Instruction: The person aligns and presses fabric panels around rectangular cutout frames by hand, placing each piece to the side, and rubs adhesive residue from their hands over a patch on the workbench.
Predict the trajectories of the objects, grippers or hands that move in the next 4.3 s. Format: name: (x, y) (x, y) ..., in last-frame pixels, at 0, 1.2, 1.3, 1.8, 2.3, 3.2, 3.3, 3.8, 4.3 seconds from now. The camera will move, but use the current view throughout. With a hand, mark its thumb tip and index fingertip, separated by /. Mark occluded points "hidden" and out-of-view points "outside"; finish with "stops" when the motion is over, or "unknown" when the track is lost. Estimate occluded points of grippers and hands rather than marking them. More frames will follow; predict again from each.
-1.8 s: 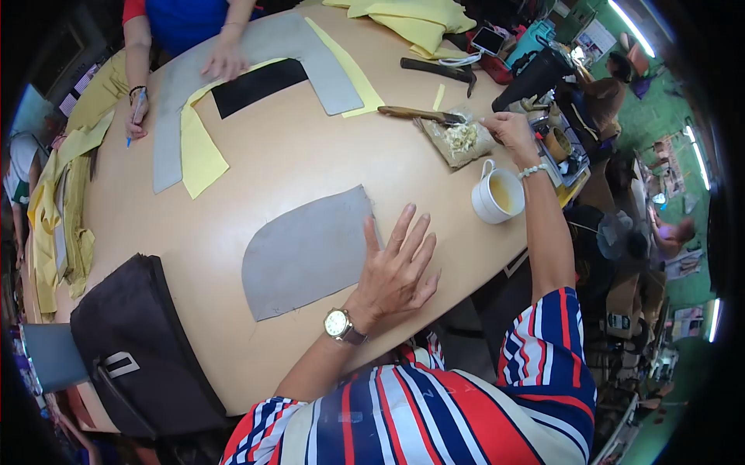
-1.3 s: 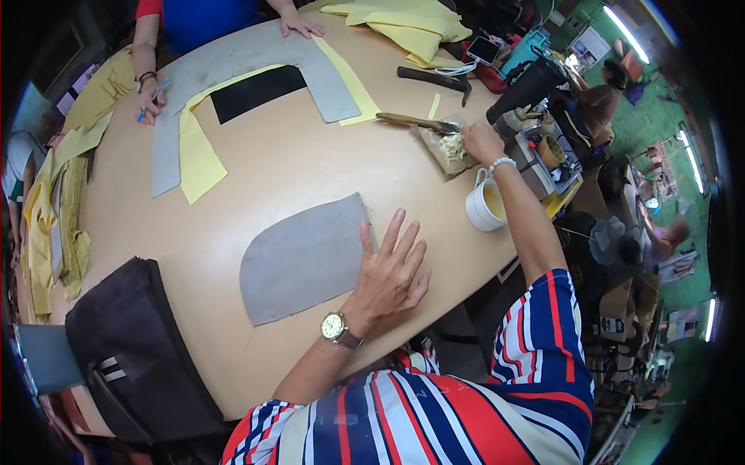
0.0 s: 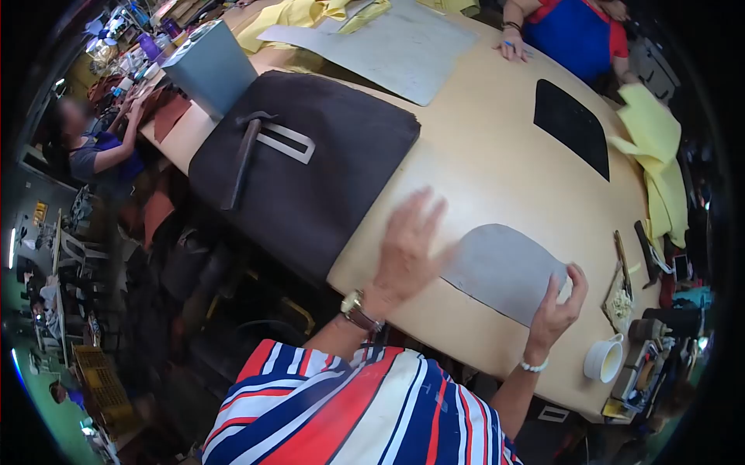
dark brown fabric panel with white rectangular frame: (305, 169) (353, 228) (383, 247) (447, 298) (464, 294) (481, 290) stops
dark-handled metal hammer: (244, 157) (222, 134) (235, 135) (263, 148) stops
left hand: (454, 247)/(441, 201) (229, 149)/(212, 137) (239, 152)/(223, 138) (380, 132)/(366, 103) (503, 234)/(495, 222) (479, 205)/(460, 168) (478, 204)/(460, 168) (478, 205)/(461, 168) (468, 198)/(459, 180)
right hand: (556, 276)/(571, 265) (459, 224)/(474, 200) (496, 248)/(513, 223) (551, 327)/(568, 308) (565, 301)/(593, 288) (563, 344)/(587, 344) (564, 342)/(586, 343) (562, 341)/(583, 342) (569, 322)/(589, 326)

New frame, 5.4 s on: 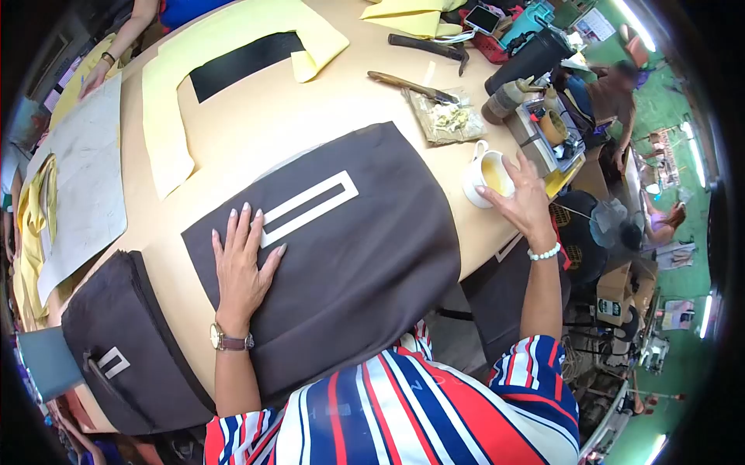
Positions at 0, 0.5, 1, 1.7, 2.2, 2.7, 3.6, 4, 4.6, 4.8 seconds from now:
dark brown fabric panel with white rectangular frame: (335, 258) (338, 251) (340, 243) (336, 260) (316, 272) (312, 277) (308, 270) (304, 276) stops
white cup of yellow glue: (489, 178) (490, 160) (492, 162) (487, 170) stops
right hand: (482, 190)/(513, 149) (477, 163)/(517, 129) (474, 175)/(494, 156) (528, 191)/(514, 187) (373, 208)/(340, 188) (359, 212)/(352, 183) (346, 214)/(318, 183) (303, 235)/(279, 204) (292, 228)/(250, 221) (293, 226)/(255, 233)

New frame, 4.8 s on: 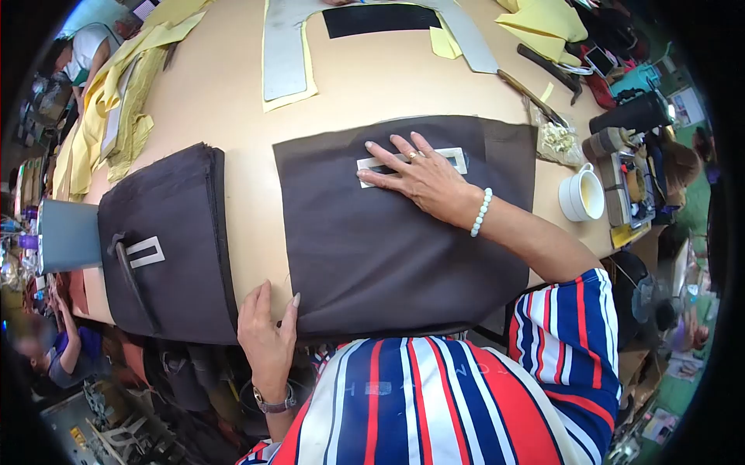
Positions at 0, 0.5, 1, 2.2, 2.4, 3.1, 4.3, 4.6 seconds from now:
dark brown fabric panel with white rectangular frame: (398, 230) (404, 230) (404, 227) (424, 260) (413, 206) (404, 59) (395, 208) (392, 210)
left hand: (291, 302)/(267, 284) (303, 302)/(271, 285) (289, 310)/(268, 293) (259, 272)/(256, 216) (254, 137)/(261, 99) (227, 163)/(229, 129) (276, 160)/(273, 148) (273, 158)/(272, 147)
right hand: (401, 179)/(361, 172) (414, 182)/(370, 189) (526, 233)/(551, 208) (569, 191)/(577, 164) (525, 89)/(527, 78) (588, 86)/(600, 63) (492, 124)/(526, 100) (490, 120)/(521, 99)

